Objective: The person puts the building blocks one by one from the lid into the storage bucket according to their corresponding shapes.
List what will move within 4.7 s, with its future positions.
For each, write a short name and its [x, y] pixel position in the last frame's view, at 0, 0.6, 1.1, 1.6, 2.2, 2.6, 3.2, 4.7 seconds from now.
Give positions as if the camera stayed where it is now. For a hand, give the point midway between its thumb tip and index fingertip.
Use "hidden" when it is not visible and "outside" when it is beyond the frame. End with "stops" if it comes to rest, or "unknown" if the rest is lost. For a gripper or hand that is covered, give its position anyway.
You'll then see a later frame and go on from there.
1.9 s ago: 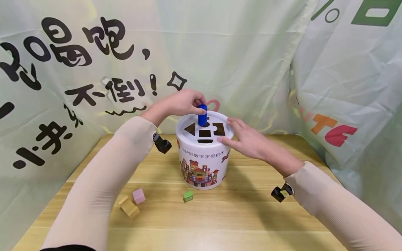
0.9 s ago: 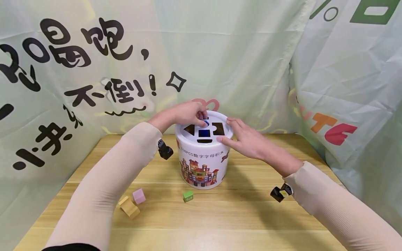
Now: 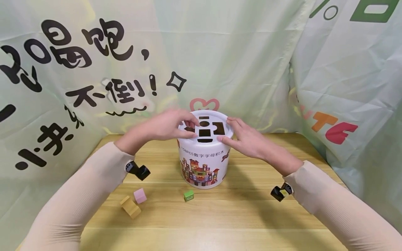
green rectangular block: [188, 195] [188, 195] [188, 195] [188, 195] [188, 195] [188, 196] [187, 196] [192, 145]
left hand: [200, 132] [193, 158] [193, 179] [193, 189] [195, 198] [195, 198] [194, 196] [198, 146]

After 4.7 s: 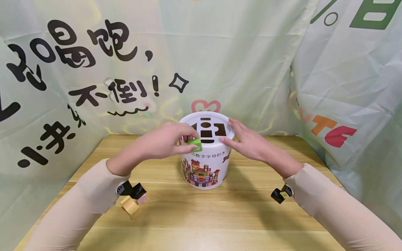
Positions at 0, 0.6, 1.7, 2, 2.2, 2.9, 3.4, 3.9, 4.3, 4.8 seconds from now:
green rectangular block: [195, 145] [201, 116] [206, 113] [206, 114] [206, 115] [207, 118] hidden hidden hidden hidden
left hand: [201, 146] [205, 117] [210, 112] [210, 115] [211, 115] [210, 119] [205, 116] [198, 117] [189, 127] [170, 144]

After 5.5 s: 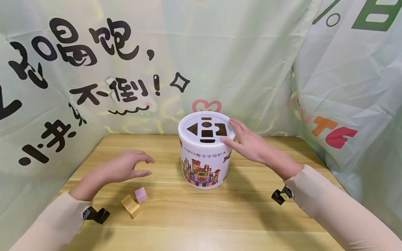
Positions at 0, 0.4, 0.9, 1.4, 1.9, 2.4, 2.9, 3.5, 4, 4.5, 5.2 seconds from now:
pink cube block: [141, 195] [141, 195] [141, 195] [140, 194] [143, 185] [150, 169] [162, 149] [182, 129] [197, 122] [204, 126] [208, 131]
left hand: [155, 169] [150, 181] [148, 191] [148, 195] [149, 185] [156, 171] [167, 151] [189, 131] [203, 121] [211, 125] [213, 133]

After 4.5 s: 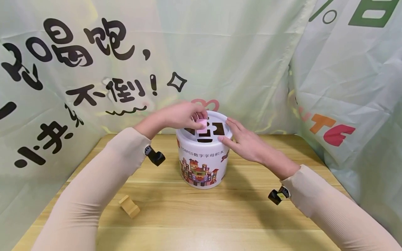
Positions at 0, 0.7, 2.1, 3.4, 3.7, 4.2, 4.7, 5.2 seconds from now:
left hand: [208, 124] [211, 132] [191, 137] [148, 178] [144, 187] [139, 201] [136, 208] [134, 210]

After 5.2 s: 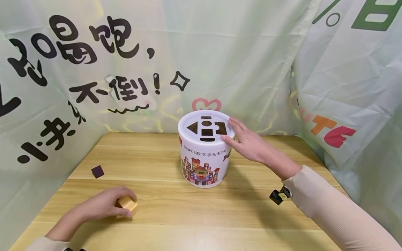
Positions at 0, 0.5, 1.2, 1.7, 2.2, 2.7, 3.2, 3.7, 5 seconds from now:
yellow arch block: [128, 204] [129, 204] [135, 200] [138, 199] [146, 189] [157, 168] [168, 149] [181, 132] [218, 118]
left hand: [136, 208] [138, 207] [144, 203] [148, 201] [154, 188] [165, 173] [176, 153] [188, 135] [225, 120]

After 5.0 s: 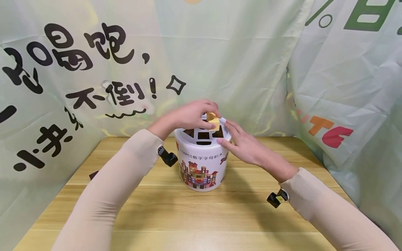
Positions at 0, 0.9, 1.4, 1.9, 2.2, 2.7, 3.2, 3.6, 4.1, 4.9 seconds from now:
yellow arch block: [213, 121] [219, 128] [217, 129] hidden hidden hidden hidden hidden hidden hidden
left hand: [220, 123] [227, 128] [225, 131] [222, 129] [210, 125] [183, 125] [159, 131] [138, 136] [111, 149] [102, 170]

